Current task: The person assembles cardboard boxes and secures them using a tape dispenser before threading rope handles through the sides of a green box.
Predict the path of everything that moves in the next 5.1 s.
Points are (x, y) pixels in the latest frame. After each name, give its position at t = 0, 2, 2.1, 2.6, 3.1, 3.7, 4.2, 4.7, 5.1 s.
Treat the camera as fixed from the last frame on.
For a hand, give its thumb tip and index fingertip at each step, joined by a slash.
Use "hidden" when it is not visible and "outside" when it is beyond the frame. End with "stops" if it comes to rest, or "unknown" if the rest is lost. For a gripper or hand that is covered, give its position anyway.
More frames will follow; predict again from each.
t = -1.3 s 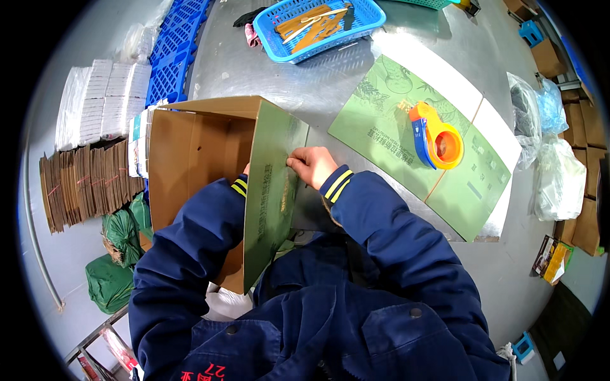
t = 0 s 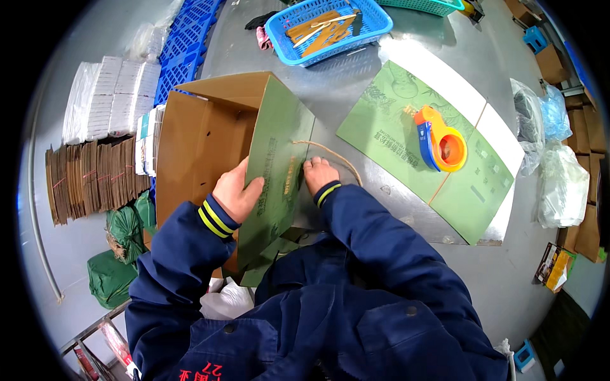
green cardboard box: (238, 162) (232, 171) (232, 171) (232, 171) (232, 168) (210, 179) (171, 315) (276, 360) (300, 336)
tan rope handle: (338, 156) (342, 165) (342, 165) (341, 164) (340, 161) (328, 146) (230, 255) (268, 324) (289, 300)
left hand: (259, 180)/(262, 159) (278, 207)/(284, 198) (279, 207)/(284, 198) (279, 202)/(283, 193) (278, 200)/(282, 189) (267, 243)/(261, 235) (214, 350)/(208, 350) (301, 363)/(300, 363) (324, 330)/(328, 336)
right hand: (308, 175)/(308, 172) (283, 208)/(284, 205) (283, 208)/(284, 206) (285, 210)/(285, 206) (284, 203)/(284, 201) (304, 196)/(302, 194) (249, 268)/(238, 265) (286, 253)/(286, 252) (291, 243)/(290, 243)

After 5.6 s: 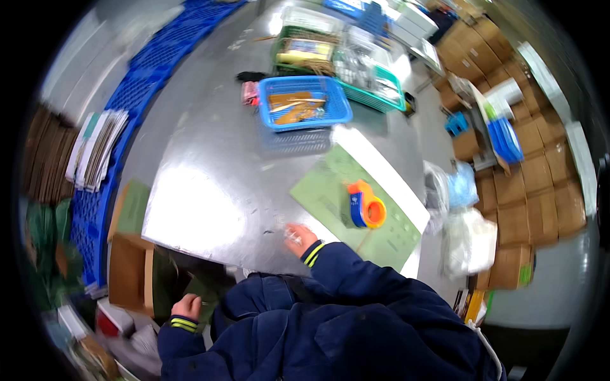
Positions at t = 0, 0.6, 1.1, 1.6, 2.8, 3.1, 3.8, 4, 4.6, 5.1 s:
green cardboard box: (360, 202) (374, 205) (367, 209) (379, 198) (385, 227) (379, 223) (333, 208) (342, 219) (319, 218) (318, 219)
orange and blue tape dispenser: (366, 207) (400, 179) (415, 166) (415, 166) (415, 166) (415, 166) (415, 166) (415, 166) (419, 162) (400, 171)
left hand: (199, 299)/(196, 298) (296, 192)/(289, 168) (294, 194)/(285, 177) (274, 182)/(258, 153) (345, 263)/(318, 275) (284, 188)/(273, 160) (272, 175)/(255, 153) (270, 170)/(256, 151) (248, 202)/(228, 180) (257, 201)/(228, 184)
right hand: (289, 242)/(289, 229) (384, 199)/(391, 193) (419, 217)/(428, 219) (447, 249)/(450, 240) (443, 241)/(450, 220) (343, 243)/(357, 243) (430, 209)/(434, 190) (398, 247)/(392, 231) (404, 168)/(415, 162) (414, 178)/(410, 176)

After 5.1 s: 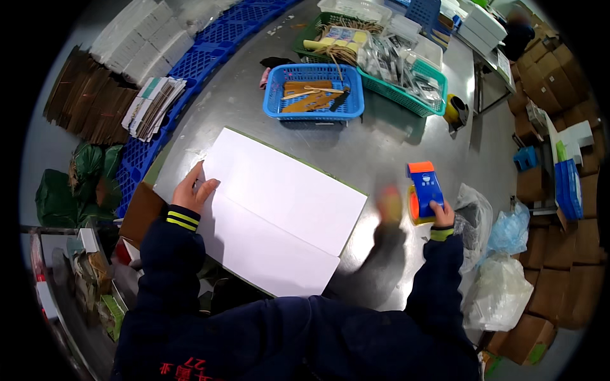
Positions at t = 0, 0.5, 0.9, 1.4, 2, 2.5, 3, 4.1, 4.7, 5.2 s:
green cardboard box: (276, 214) (284, 213) (268, 206) (244, 190) (244, 190) (290, 204) (255, 181) (296, 212) (293, 203) (289, 192)
orange and blue tape dispenser: (424, 192) (371, 260) (351, 249) (344, 246) (278, 214) (290, 219) (272, 213) (368, 269) (383, 280) (410, 221)
left hand: (219, 180)/(206, 160) (224, 179)/(211, 158) (208, 167)/(210, 155) (294, 207)/(302, 223) (210, 146)/(212, 162) (249, 178)/(251, 181) (227, 151)/(230, 130) (259, 194)/(253, 141) (321, 282)/(346, 250) (362, 282)/(344, 272)
right hand: (436, 206)/(434, 202) (407, 270)/(395, 273) (375, 262)/(378, 259) (367, 263)/(376, 254) (291, 239)/(306, 223) (295, 240)/(317, 225) (284, 233)/(303, 225) (387, 288)/(391, 274) (388, 295)/(395, 281) (397, 230)/(407, 229)

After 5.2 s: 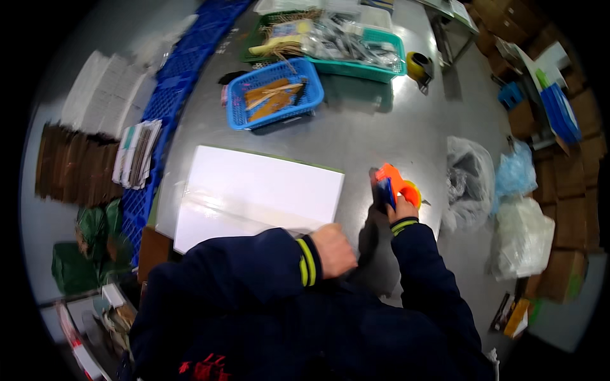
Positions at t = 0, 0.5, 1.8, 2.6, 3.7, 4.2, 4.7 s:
green cardboard box: (259, 200) (259, 216) (200, 204) (210, 227) (188, 204) stops
tan rope handle: hidden hidden hidden hidden (245, 228) (256, 276) (244, 277)
tan rope handle: hidden hidden hidden hidden (245, 228) (264, 281) (240, 278)
left hand: (356, 264)/(335, 260) (246, 228)/(234, 194) (124, 248)/(142, 224) (166, 264)/(160, 248) (175, 236)/(148, 210) (232, 261)/(234, 255) (210, 277)/(218, 270)
right hand: (386, 203)/(396, 199) (325, 250)/(316, 233) (261, 182)/(252, 176) (297, 56)/(301, 56) (258, 240)/(233, 224) (269, 288)/(253, 277) (267, 273)/(262, 276)

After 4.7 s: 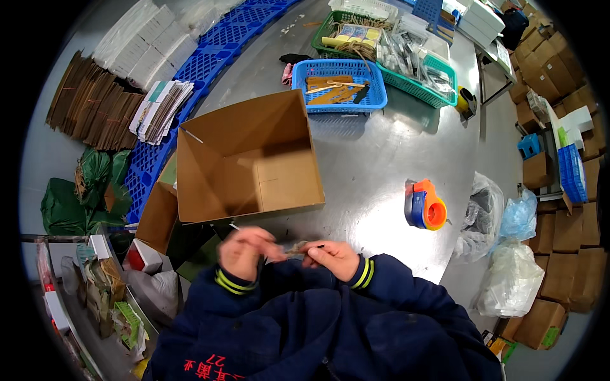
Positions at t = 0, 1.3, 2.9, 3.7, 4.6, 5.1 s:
green cardboard box: (248, 162) (261, 176) (276, 162) (279, 168) (269, 173) (282, 169)
tan rope handle: (291, 251) (310, 229) hidden (450, 228) (358, 209) (354, 212)
tan rope handle: (286, 251) (264, 259) hidden (351, 228) (287, 240) (281, 254)
left hand: (259, 243)/(267, 237) (305, 206)/(309, 199) (320, 185)/(308, 191) (301, 204)/(294, 202) (288, 207)/(291, 203) (261, 218)/(272, 219)
right hand: (313, 252)/(304, 254) (321, 200)/(322, 208) (358, 196)/(351, 195) (543, 280)/(548, 267) (313, 217)/(310, 218) (295, 244)/(294, 245)

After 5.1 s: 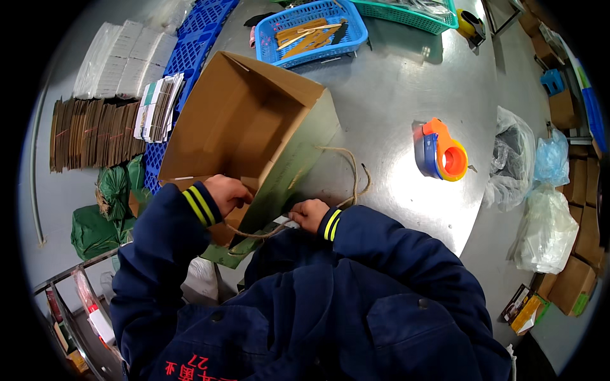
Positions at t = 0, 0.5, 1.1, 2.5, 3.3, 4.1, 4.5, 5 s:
green cardboard box: (250, 143) (249, 142) (250, 138) (246, 151) (260, 158) (256, 158) (266, 162) (249, 159)
tan rope handle: (354, 170) (344, 172) (336, 171) hidden hidden hidden hidden hidden
tan rope handle: (267, 234) (266, 242) (261, 239) (342, 222) (357, 156) (355, 165) (346, 235) (341, 226)
left hand: (238, 200)/(251, 199) (280, 203)/(283, 198) (284, 195)/(282, 190) (254, 230)/(247, 227) (308, 174)/(313, 165) (306, 174)/(303, 168) (287, 168)/(294, 160) (280, 201)/(276, 187)
right hand: (291, 217)/(292, 216) (288, 203)/(289, 206) (291, 206)/(291, 201) (410, 184)/(397, 194) (329, 181)/(328, 182) (325, 181)/(328, 181) (349, 168)/(349, 163) (367, 152)/(367, 149)

